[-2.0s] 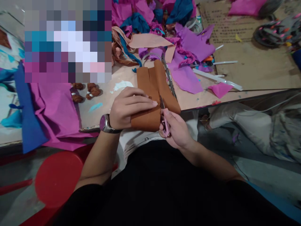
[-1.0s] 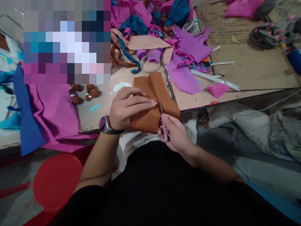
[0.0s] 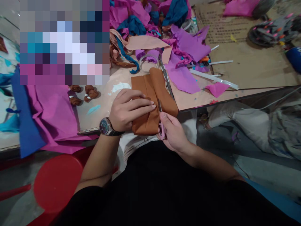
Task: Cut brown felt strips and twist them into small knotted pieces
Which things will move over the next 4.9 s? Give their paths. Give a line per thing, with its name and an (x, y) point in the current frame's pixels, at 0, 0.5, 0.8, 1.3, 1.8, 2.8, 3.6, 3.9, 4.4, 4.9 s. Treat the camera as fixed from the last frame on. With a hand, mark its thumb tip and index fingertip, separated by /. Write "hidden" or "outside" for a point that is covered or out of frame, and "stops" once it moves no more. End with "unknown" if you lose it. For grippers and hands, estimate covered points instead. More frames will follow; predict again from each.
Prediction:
brown felt sheet: (152, 100) (152, 101) (152, 102) (153, 101) (153, 101) (153, 104) (154, 102) (155, 102) (158, 101) (176, 78)
small pink-handled scissors: (161, 119) (161, 121) (162, 124) (162, 122) (163, 122) (162, 122) (162, 121) (162, 121) (165, 120) (169, 119)
left hand: (148, 114)/(157, 107) (147, 114)/(155, 106) (145, 113)/(154, 105) (147, 114)/(157, 107) (147, 114)/(156, 107) (144, 105)/(153, 100) (147, 110)/(156, 105) (147, 112)/(155, 106) (146, 108)/(155, 102) (132, 90)/(137, 77)
right hand: (160, 111)/(157, 120) (161, 113)/(157, 122) (161, 115)/(158, 123) (161, 113)/(159, 122) (161, 113)/(159, 121) (162, 114)/(158, 123) (162, 112)/(157, 121) (161, 112)/(158, 121) (165, 115)/(159, 122) (169, 120)/(165, 125)

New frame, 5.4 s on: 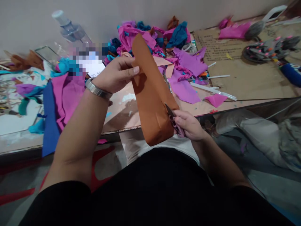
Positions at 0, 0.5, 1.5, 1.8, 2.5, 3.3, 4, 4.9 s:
brown felt sheet: (153, 95) (144, 100) (146, 99) (149, 102) (156, 110) (155, 111) (151, 106) (150, 104)
small pink-handled scissors: (173, 119) (166, 121) (166, 117) (170, 114) (163, 123) (164, 129) stops
left hand: (137, 63)/(145, 74) (129, 70)/(127, 72) (130, 57)/(127, 55) unknown
right hand: (175, 116)/(169, 124) (165, 119)/(161, 122) (166, 110)/(162, 112) (170, 108)/(165, 111) (163, 121)/(162, 130) (160, 132)/(158, 127) (162, 129)/(156, 126) (161, 130)/(157, 129)

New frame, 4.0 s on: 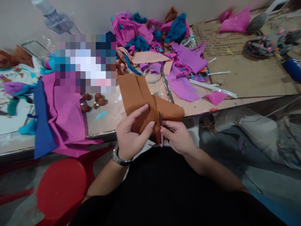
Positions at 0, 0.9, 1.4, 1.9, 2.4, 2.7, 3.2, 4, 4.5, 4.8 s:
brown felt sheet: (147, 105) (146, 103) (146, 102) (147, 101) (148, 102) (149, 102) (156, 101) (152, 100) (155, 103) (152, 101)
small pink-handled scissors: (161, 129) (161, 129) (161, 129) (162, 128) (163, 128) (163, 128) (164, 132) (164, 129) (163, 134) (162, 131)
left hand: (153, 123)/(146, 106) (155, 126)/(144, 103) (155, 127)/(144, 102) (156, 129)/(144, 101) (156, 130)/(146, 102) (157, 130)/(145, 102) (147, 122)/(139, 94) (156, 115)/(134, 85) (154, 117)/(150, 96) (154, 118)/(149, 91)
right hand: (159, 130)/(153, 126) (158, 130)/(154, 129) (158, 130)/(154, 129) (161, 129)/(154, 124) (161, 129)/(154, 125) (161, 128)/(155, 126) (161, 131)/(158, 125) (160, 132)/(159, 124) (161, 134)/(157, 132) (160, 134)/(155, 129)

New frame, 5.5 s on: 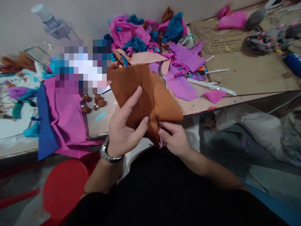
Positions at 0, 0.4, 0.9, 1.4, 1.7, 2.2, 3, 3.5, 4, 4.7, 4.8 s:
brown felt sheet: (146, 100) (146, 100) (146, 100) (147, 103) (148, 105) (147, 106) (148, 106) (149, 109) (153, 108) stops
left hand: (151, 121)/(143, 88) (153, 120)/(144, 88) (153, 122)/(141, 89) (156, 126)/(144, 91) (157, 127)/(145, 91) (156, 128)/(143, 91) (156, 128)/(143, 92) (156, 130)/(143, 95) (155, 117)/(135, 82) (150, 115)/(142, 93) (149, 114)/(142, 93)
right hand: (158, 131)/(152, 125) (157, 131)/(152, 126) (158, 132)/(153, 127) (159, 130)/(152, 124) (158, 129)/(152, 123) (158, 128)/(151, 124) (159, 128)/(153, 125) (160, 126)/(153, 120) (156, 131)/(153, 125) stops

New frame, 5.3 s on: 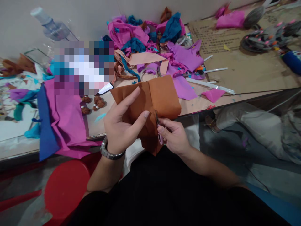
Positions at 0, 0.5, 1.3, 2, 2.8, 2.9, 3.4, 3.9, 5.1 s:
brown felt sheet: (150, 108) (149, 108) (151, 110) (151, 110) (152, 113) stops
small pink-handled scissors: (159, 127) (159, 128) (160, 127) (160, 126) (160, 126) (161, 125) (161, 122) stops
left hand: (148, 114)/(137, 90) (149, 114)/(138, 89) (151, 118)/(143, 93) (152, 117)/(145, 93) (152, 120)/(146, 97) (153, 121)/(147, 98) (154, 122)/(145, 98) stops
right hand: (157, 128)/(152, 123) (157, 128)/(151, 122) (158, 127)/(153, 120) (158, 125)/(152, 119) (160, 126)/(152, 120) (160, 124)/(152, 118) (159, 123)/(152, 116) stops

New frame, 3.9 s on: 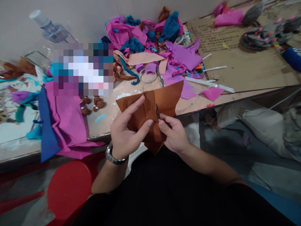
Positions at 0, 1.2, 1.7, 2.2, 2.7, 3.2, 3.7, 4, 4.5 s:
left hand: (152, 121)/(142, 98) (152, 123)/(142, 100) (152, 124)/(141, 101) (151, 125)/(142, 102) (152, 125)/(142, 102) (151, 125)/(141, 102) (153, 126)/(144, 103) stops

